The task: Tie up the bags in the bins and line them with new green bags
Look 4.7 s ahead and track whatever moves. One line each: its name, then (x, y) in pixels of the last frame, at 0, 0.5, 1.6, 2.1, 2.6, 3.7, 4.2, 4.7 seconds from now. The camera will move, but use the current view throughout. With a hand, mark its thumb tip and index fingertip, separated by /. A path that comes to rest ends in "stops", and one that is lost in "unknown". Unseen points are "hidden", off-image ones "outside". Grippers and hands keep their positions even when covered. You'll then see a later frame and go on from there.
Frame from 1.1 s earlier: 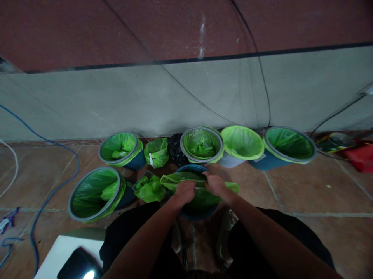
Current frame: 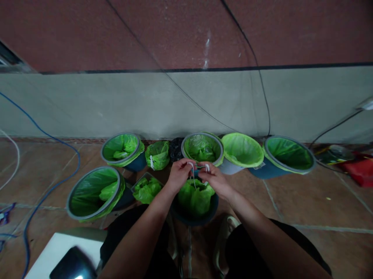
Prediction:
left hand: (194, 166)/(197, 165) (203, 187)/(205, 186) (189, 176)/(194, 180) (188, 177)/(193, 181) (187, 177)/(193, 182) (200, 185)/(202, 189) (204, 185)/(207, 189) unknown
right hand: (197, 175)/(196, 170) (196, 172)/(197, 178) unknown

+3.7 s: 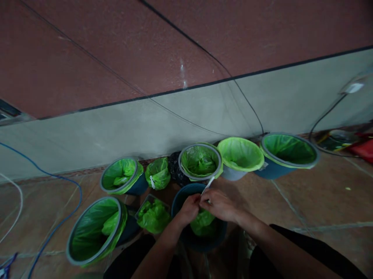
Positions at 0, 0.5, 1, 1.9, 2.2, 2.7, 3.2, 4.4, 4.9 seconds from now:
right hand: (202, 204)/(202, 210) (198, 192)/(201, 203) (205, 198)/(199, 200) (208, 199)/(204, 203) (208, 205)/(206, 211) (203, 200)/(197, 203) (205, 204)/(198, 206) (198, 191)/(205, 198) (203, 195)/(207, 199)

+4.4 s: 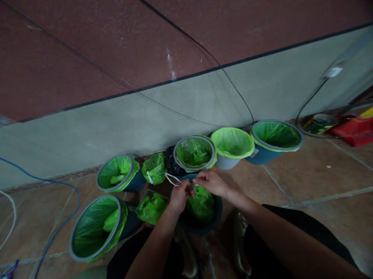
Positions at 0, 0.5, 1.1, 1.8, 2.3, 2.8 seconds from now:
right hand: (193, 180)/(200, 185) (198, 184)/(202, 187) (202, 179)/(194, 179) (202, 193)/(201, 197) (202, 185)/(197, 190) (198, 186)/(199, 191)

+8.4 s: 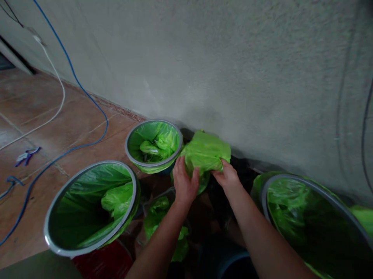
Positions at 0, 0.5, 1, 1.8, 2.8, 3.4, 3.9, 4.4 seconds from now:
green trash bag with white drawstring: (205, 152) (204, 154) (209, 156) (204, 160) stops
empty green bin liner: (163, 226) (163, 226) (163, 226) (157, 259) (174, 249) outside hidden hidden
left hand: (196, 168)/(185, 156) (192, 167)/(190, 155) (197, 171)/(193, 157) (171, 243)/(171, 219) (172, 196)/(172, 182) (168, 213)/(168, 206) unknown
right hand: (215, 159)/(215, 157) (207, 162)/(215, 152) (211, 173)/(214, 164) (185, 213)/(183, 217) (217, 239)/(214, 240) outside unknown

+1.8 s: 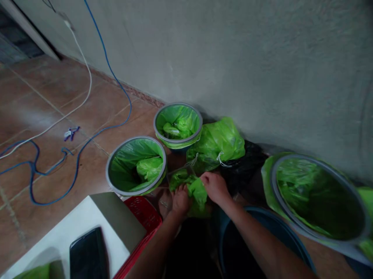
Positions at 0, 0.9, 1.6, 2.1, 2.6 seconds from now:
empty green bin liner: (194, 191) (212, 177) (203, 205) hidden hidden
left hand: (190, 200)/(189, 185) (192, 166)/(191, 157) (186, 181)/(186, 177) unknown
right hand: (204, 178)/(201, 182) (232, 189)/(229, 192) (206, 247)/(207, 255) unknown

